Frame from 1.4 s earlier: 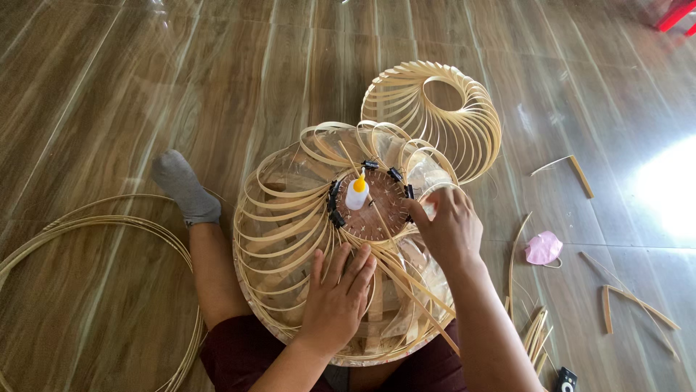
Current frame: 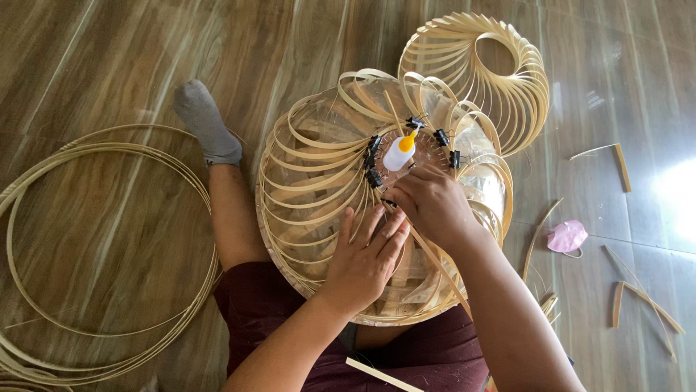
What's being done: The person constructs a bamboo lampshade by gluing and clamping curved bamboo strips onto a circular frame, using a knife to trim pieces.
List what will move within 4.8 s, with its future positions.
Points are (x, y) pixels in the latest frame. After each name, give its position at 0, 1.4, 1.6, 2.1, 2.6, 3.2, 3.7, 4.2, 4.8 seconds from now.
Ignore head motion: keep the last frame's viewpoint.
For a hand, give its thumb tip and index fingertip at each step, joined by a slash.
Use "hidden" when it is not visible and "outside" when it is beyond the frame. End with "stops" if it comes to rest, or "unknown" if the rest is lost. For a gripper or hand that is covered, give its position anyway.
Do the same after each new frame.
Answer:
bamboo lampshade on round mold: (383, 196) (381, 195) (380, 196) (379, 196) (381, 193) (403, 226) (416, 203) stops
black binder clip: (389, 200) (389, 196) (389, 196) (385, 197) (415, 199) stops
left hand: (398, 252)/(404, 222) (396, 251)/(401, 221) (396, 253)/(401, 221) (396, 253)/(403, 221) (394, 250)/(400, 221) (381, 270)/(392, 238) (266, 280)/(260, 266) (292, 300)/(293, 288) (310, 310)/(312, 301)
right hand: (389, 191)/(395, 190) (404, 207)/(411, 180) (392, 202)/(400, 177) (390, 194)/(396, 186) (402, 294)/(404, 270) (387, 338)/(379, 327) (443, 317)/(440, 299) (395, 378)/(396, 367) (518, 341)/(519, 338)

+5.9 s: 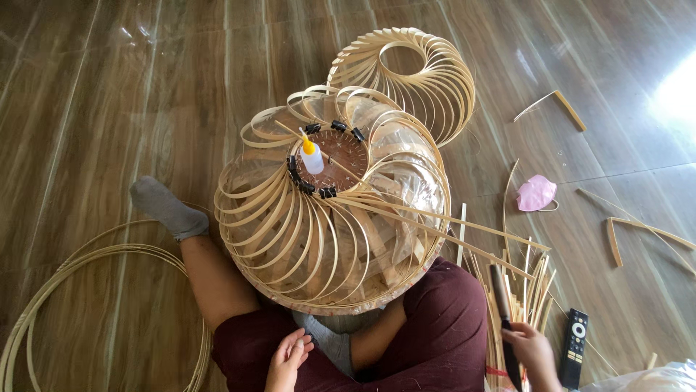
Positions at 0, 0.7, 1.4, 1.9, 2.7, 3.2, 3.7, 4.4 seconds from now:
wooden-handled knife: (506, 324) (527, 298) (419, 297) (373, 306) (326, 319) (291, 323) (282, 320) (253, 307)
left hand: (302, 331)/(306, 321) (304, 327)/(311, 318) (301, 325)/(307, 314) (300, 324)/(306, 313) (325, 345)/(305, 302) (329, 307)/(335, 292) (323, 305)/(327, 292) (296, 281)/(297, 267)
right hand: (499, 327)/(502, 323) (509, 310)/(510, 298) (388, 298)/(391, 286) (344, 305)/(347, 290) (325, 315)/(322, 299) (479, 279)/(494, 246) (426, 374)/(420, 356) (335, 312)/(320, 299)

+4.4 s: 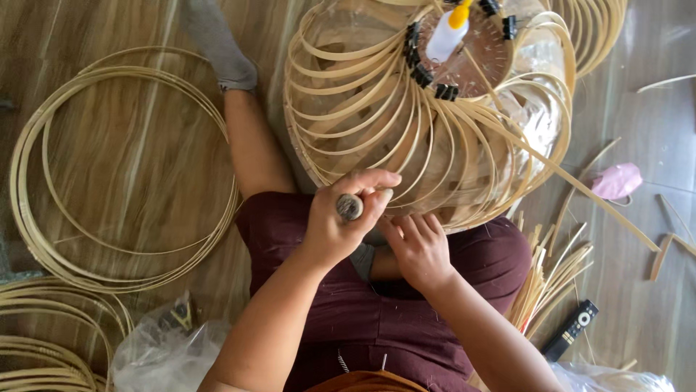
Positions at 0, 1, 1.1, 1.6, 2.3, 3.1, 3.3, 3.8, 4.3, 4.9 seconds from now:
wooden-handled knife: (349, 207) (359, 191) (338, 195) (387, 226) (314, 265) (321, 258) (321, 254) (318, 237) (329, 230) (339, 219)
left hand: (383, 194)/(392, 179) (395, 185)/(404, 171) (375, 176)/(379, 160) (416, 217)/(433, 200) (361, 243)/(368, 233) (359, 239)/(363, 228) (359, 230)/(362, 225) (360, 215)/(360, 205) (368, 209)/(372, 202) (377, 207)/(387, 203)
right hand: (391, 236)/(381, 218) (350, 207)/(347, 186) (361, 213)/(355, 194) (367, 211)/(364, 192) (374, 252)/(368, 225) (529, 328)/(523, 291) (470, 323)/(457, 293) (409, 232)/(399, 214) (400, 222)/(395, 207) (396, 231)/(394, 209)

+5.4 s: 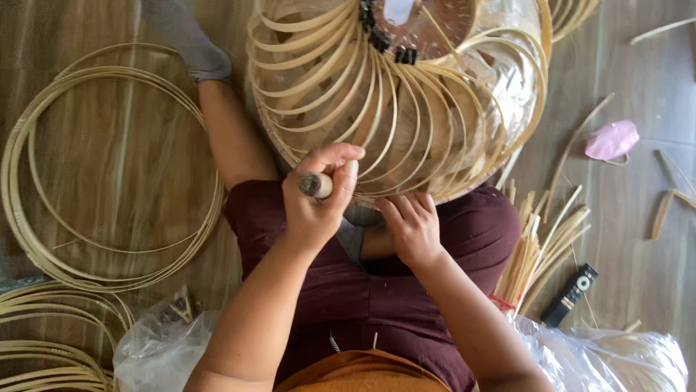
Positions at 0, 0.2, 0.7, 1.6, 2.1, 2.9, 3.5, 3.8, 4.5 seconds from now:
bamboo lampshade on round mold: (398, 78) (398, 78) (398, 78) (398, 78) (398, 78) (410, 85) (422, 79) (418, 100) (408, 103)
wooden-handled knife: (316, 185) (319, 185) (382, 242) (574, 248) (527, 265) hidden hidden hidden hidden
left hand: (352, 168)/(358, 157) (355, 164)/(360, 155) (411, 233)/(421, 217) (352, 235)/(353, 209) (348, 236)/(348, 204) (345, 235)/(348, 202) (312, 218)/(323, 187) (258, 190)/(262, 155) (295, 211)/(301, 201)
right hand: (386, 214)/(379, 202) (384, 211)/(378, 201) (367, 224)/(366, 214) (542, 241)/(541, 227) (518, 257)/(532, 262) (496, 183)/(508, 172) (473, 189)/(470, 178) (379, 243)/(388, 222) (511, 239)/(519, 241)

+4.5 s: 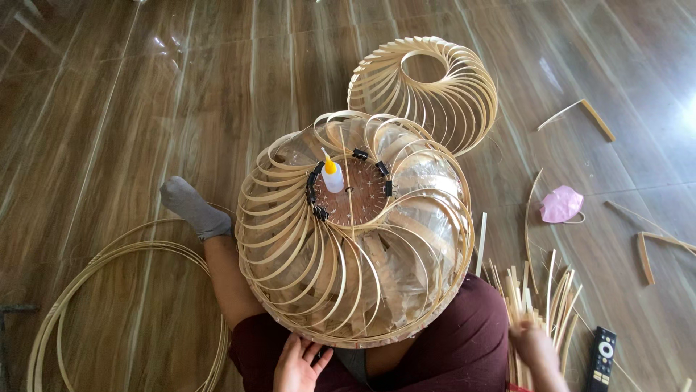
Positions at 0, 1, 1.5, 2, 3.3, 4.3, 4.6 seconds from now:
flat bamboo strip: hidden (568, 276) (358, 356) (368, 345) (428, 285) (410, 271) (401, 263)
flat bamboo strip: hidden (570, 282) (366, 359) (375, 351) (436, 289) (408, 277) (400, 268)
left hand: (292, 333)/(298, 321) (241, 328)/(242, 316) (352, 352)/(349, 334) (359, 342)/(360, 323) (269, 322)/(268, 311) (371, 282)/(365, 248) (374, 281)/(368, 249)
right hand: (508, 319)/(518, 319) (559, 286)/(561, 281) (383, 365)/(380, 353) (386, 356)/(385, 346) (430, 297)/(428, 286) (439, 302)/(440, 289) (431, 291)/(433, 279)

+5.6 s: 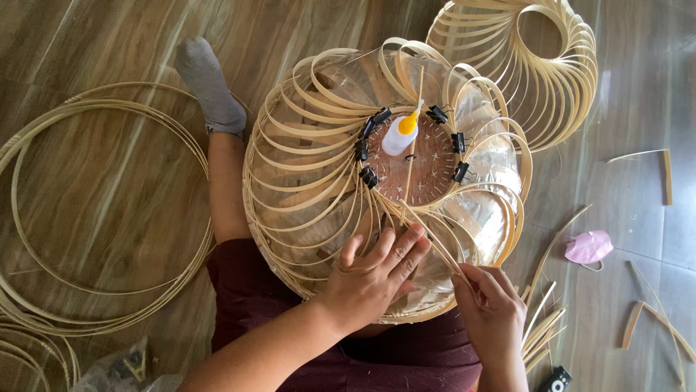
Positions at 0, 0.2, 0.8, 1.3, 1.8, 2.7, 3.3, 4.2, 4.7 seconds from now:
flat bamboo strip: (438, 244) (436, 242) (440, 253) (445, 252) (444, 246) (419, 325) (419, 337) (373, 355) outside
flat bamboo strip: (435, 249) (433, 248) (437, 260) (447, 276) (453, 279) (458, 297) (574, 299) (484, 322) hidden
left hand: (415, 285)/(424, 241) (417, 287)/(424, 241) (407, 283)/(421, 243) (406, 285)/(418, 244) (406, 284)/(419, 244) (397, 328)/(397, 320) (343, 298)/(352, 277) (282, 291)/(292, 280) (272, 308)/(278, 295)
right hand: (457, 279)/(462, 266) (454, 279)/(461, 266) (463, 284)/(470, 271) (477, 276)/(470, 257) (478, 270)/(472, 253) (455, 338)/(454, 322) (556, 378)/(558, 371) (470, 340)/(471, 330) (445, 359)/(443, 352)

